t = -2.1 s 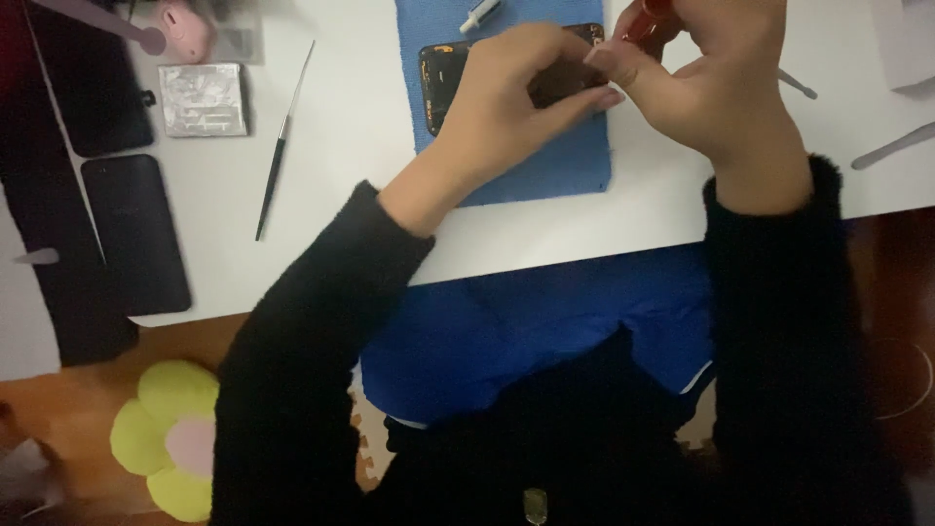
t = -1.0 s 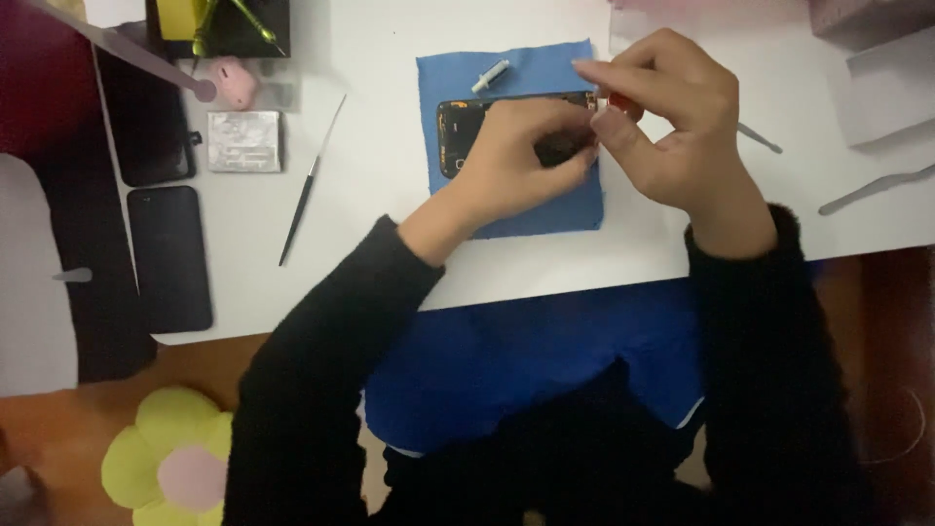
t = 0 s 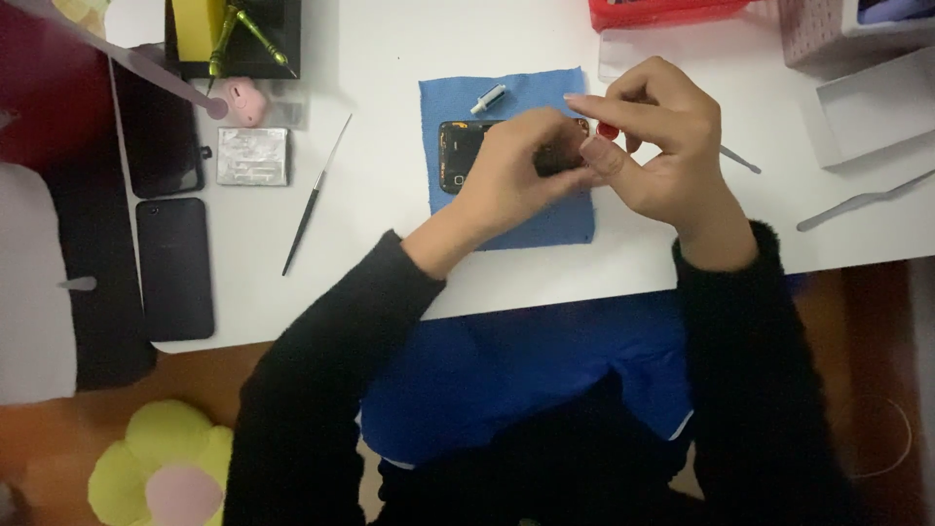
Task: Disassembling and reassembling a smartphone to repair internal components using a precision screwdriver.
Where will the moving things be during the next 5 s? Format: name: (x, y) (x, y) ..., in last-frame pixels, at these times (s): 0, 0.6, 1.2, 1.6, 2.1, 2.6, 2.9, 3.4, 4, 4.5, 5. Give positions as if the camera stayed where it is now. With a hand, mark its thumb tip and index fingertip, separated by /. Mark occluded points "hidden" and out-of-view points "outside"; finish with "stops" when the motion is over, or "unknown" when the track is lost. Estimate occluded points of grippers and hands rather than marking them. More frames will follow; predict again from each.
red precision screwdriver: (608, 130) (609, 133) (607, 132) (607, 131) (607, 138) (607, 146) (605, 150) (604, 153) (602, 156) (602, 155) (611, 165)
left hand: (607, 178)/(584, 155) (583, 172)/(584, 172) (606, 175)/(582, 155) (606, 179)/(589, 160) (608, 181)/(581, 161) (605, 188)/(583, 172) (581, 187)/(597, 173) (593, 196)/(599, 175) (598, 204)/(574, 180) (594, 193)/(585, 183) (587, 198)/(586, 179)
right hand: (582, 137)/(573, 101) (582, 141)/(575, 104) (580, 142)/(575, 104) (581, 139)/(574, 103) (583, 147)/(572, 108) (578, 158)/(574, 120) (578, 156)/(571, 129) (572, 158)/(571, 133) (570, 171)/(570, 141) (568, 169)/(568, 144) (573, 186)/(568, 162)

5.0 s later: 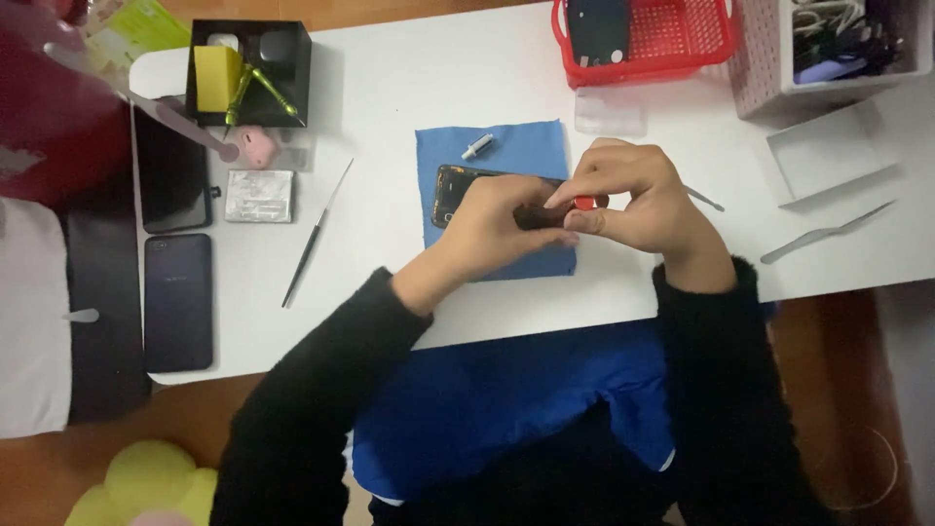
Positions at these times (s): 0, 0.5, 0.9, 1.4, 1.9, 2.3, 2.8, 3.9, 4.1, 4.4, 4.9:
red precision screwdriver: (584, 203) (583, 208) (593, 209) (656, 117) (611, 127) (625, 119) (620, 137) (646, 119) (641, 114) (632, 155) (632, 155)
small white and gray plastic piece: (479, 146) (479, 146) (479, 146) (479, 146) (479, 146) (479, 146) (479, 146) (455, 122) (463, 122) (508, 155) (638, 134)
left hand: (566, 233)/(564, 216) (567, 240)/(571, 209) (561, 234)/(570, 224) (559, 209)/(542, 212) (551, 201)/(544, 198) (548, 185)/(542, 179) (440, 105)/(457, 89) (458, 124)/(460, 114) (465, 124)/(468, 113) (514, 161)/(521, 140) (530, 180)/(536, 150)
right hand: (552, 222)/(546, 201) (557, 227)/(543, 214) (555, 233)/(548, 230) (639, 106)/(644, 105) (587, 135)/(589, 117) (593, 114)/(604, 122) (594, 135)/(604, 125) (646, 123)/(638, 104) (653, 125)/(637, 99) (566, 153)/(567, 111) (619, 134)/(619, 123)

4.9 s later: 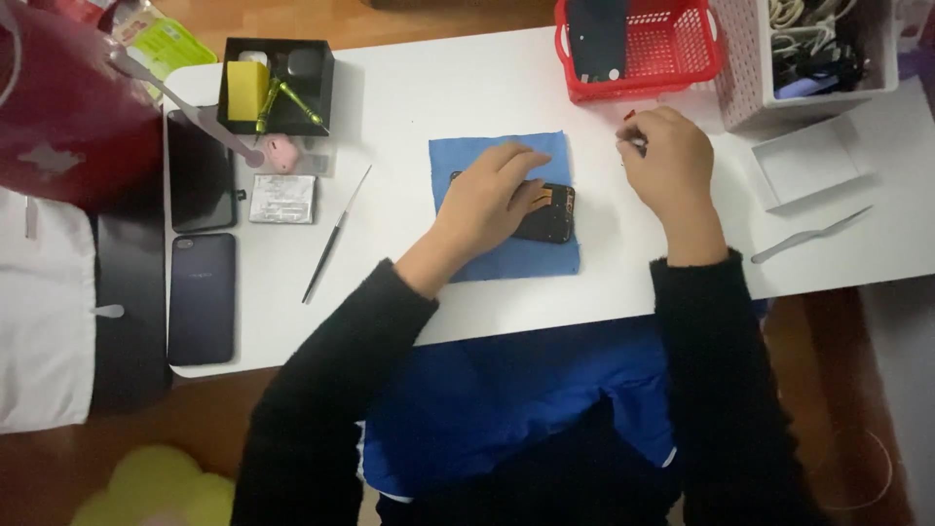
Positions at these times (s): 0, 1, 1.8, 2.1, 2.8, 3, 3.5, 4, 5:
opened smartphone body with orange flex cables: (513, 207) (513, 207) (513, 207) (501, 211) (514, 212) (513, 213) (503, 209) (501, 205) (499, 232)
dark phone back cover with white lettering: (598, 38) (592, 46) (482, 202) (484, 209) (500, 208) (498, 211) (501, 213) (506, 216) (506, 230)
small white and gray plastic piece: (637, 142) (580, 196) stops
left hand: (539, 183)/(544, 156) (452, 106)/(454, 82) (457, 183)/(456, 144) (469, 228)/(457, 175) (459, 233)/(468, 202) (459, 238)/(468, 202) (476, 231)/(466, 207) (477, 236)/(486, 181) (480, 255)/(469, 194)
right hand: (619, 144)/(619, 134) (613, 16)/outside (503, 237)/(495, 145) (505, 246)/(500, 171) (515, 238)/(506, 204) (513, 251)/(501, 211) (525, 233)/(515, 200) (530, 237)/(523, 186) (529, 198)/(525, 196)

